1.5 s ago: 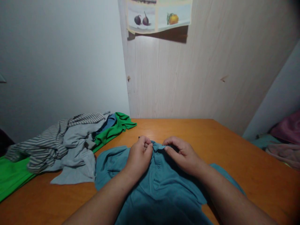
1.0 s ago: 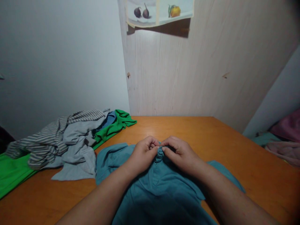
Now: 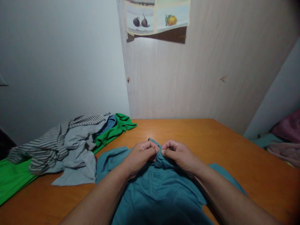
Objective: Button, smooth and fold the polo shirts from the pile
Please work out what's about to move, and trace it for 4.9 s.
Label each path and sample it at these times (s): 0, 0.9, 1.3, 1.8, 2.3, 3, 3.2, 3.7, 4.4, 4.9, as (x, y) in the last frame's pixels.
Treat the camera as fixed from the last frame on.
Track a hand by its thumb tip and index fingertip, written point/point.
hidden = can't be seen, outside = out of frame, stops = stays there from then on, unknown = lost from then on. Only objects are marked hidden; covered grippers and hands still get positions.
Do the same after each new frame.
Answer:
left hand: (160, 152)/(159, 154) (160, 151)/(158, 153) (160, 151)/(159, 153) (160, 158)/(156, 154) (161, 160)/(157, 154) (161, 158)/(159, 151) (160, 158)/(160, 151) (161, 159)/(159, 152) (163, 157)/(159, 152) (163, 151)/(159, 152)
right hand: (162, 153)/(163, 152) (162, 154)/(163, 154) (162, 153)/(163, 154) (162, 157)/(163, 158) (162, 158)/(163, 160) (162, 156)/(163, 154) (163, 153)/(163, 152) stops

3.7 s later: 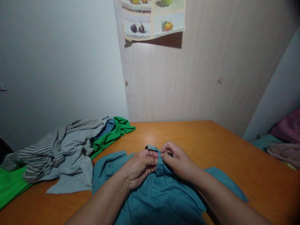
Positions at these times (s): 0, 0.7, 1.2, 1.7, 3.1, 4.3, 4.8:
teal polo shirt: (160, 198) (160, 204) (160, 205) (160, 205) (161, 205) (161, 199) (161, 200)
left hand: (160, 164)/(157, 157) (161, 162)/(158, 156) (161, 156)/(158, 156) (157, 155)/(157, 155) (162, 161)/(157, 156) (162, 158)/(157, 156) (161, 161)/(157, 152)
right hand: (161, 156)/(162, 155) (163, 154)/(164, 154) (162, 156)/(162, 155) (161, 159)/(159, 158) (165, 161)/(163, 163) (161, 161)/(163, 158) (163, 162)/(162, 156)

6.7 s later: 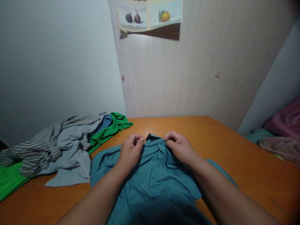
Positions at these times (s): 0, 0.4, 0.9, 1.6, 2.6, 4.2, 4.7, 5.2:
left hand: (145, 138)/(145, 141) (143, 137)/(143, 140) (150, 153)/(147, 154) (147, 145)/(146, 139) (145, 141)/(142, 146) (120, 131)/(120, 132) (131, 137)/(131, 133) (145, 149)/(143, 145)
right hand: (166, 143)/(165, 141) (162, 143)/(158, 149) (169, 138)/(173, 143) (163, 146)/(168, 148) (165, 142)/(168, 144) (176, 136)/(177, 136) (175, 136)/(174, 133) (191, 129)/(189, 127)

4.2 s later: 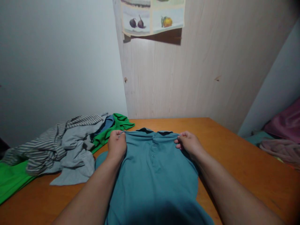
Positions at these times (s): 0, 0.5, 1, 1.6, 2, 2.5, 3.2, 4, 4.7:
teal polo shirt: (157, 184) (156, 185) (157, 187) (156, 190) (159, 190) (167, 193) (173, 201) outside (163, 184)
left hand: (123, 132)/(123, 133) (134, 138)/(134, 134) (147, 150)/(145, 146) (139, 144)/(139, 142) (135, 144)/(135, 144) (130, 149)/(125, 149) (133, 150)/(132, 151) unknown
right hand: (178, 137)/(178, 137) (177, 137)/(176, 134) (192, 130)/(191, 128) (195, 154)/(191, 147) (223, 150)/(227, 152) (194, 151)/(193, 146) (204, 149)/(205, 151) outside/(291, 178) (196, 140)/(189, 136)

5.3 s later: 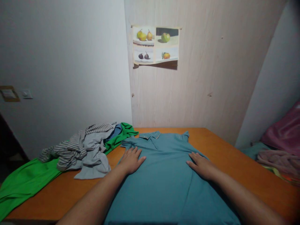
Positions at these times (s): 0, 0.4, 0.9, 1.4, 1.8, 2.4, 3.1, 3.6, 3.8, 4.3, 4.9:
teal polo shirt: (164, 178) (166, 172) (159, 161) (159, 160) (164, 167) (162, 164) (168, 171) (168, 170) (169, 171) (170, 170) (173, 173)
left hand: (146, 158)/(142, 150) (149, 147)/(144, 142) (147, 141)/(142, 137) (146, 138)/(141, 136) (143, 141)/(141, 138) (136, 163)/(135, 163) (136, 189)/(136, 177) (141, 190)/(139, 175) (140, 191)/(138, 175) (140, 189)/(138, 173) (138, 182)/(136, 175)
right hand: (187, 162)/(189, 155) (189, 156)/(192, 154) (163, 141)/(167, 137) (166, 138)/(168, 134) (185, 141)/(185, 140) (200, 166)/(202, 168) (215, 179)/(212, 174) (202, 178)/(200, 176) (203, 179)/(200, 176) (218, 164)/(213, 165) (218, 166)/(218, 170)

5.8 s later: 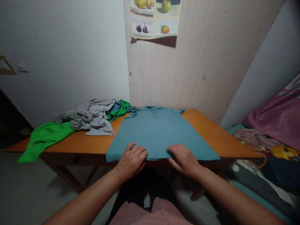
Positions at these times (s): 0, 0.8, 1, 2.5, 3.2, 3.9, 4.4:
teal polo shirt: (157, 133) (156, 131) (158, 136) (158, 141) (157, 137) (154, 137) (154, 138)
left hand: (144, 158)/(148, 155) (145, 155)/(145, 156) (144, 166)/(144, 168) (153, 134)/(151, 131) (159, 127)/(152, 124) stops
right hand: (170, 158)/(166, 152) (171, 157)/(168, 157) (173, 170)/(172, 172) (170, 131)/(170, 127) (162, 123)/(161, 125) (157, 118)/(155, 119) (155, 117)/(154, 115)

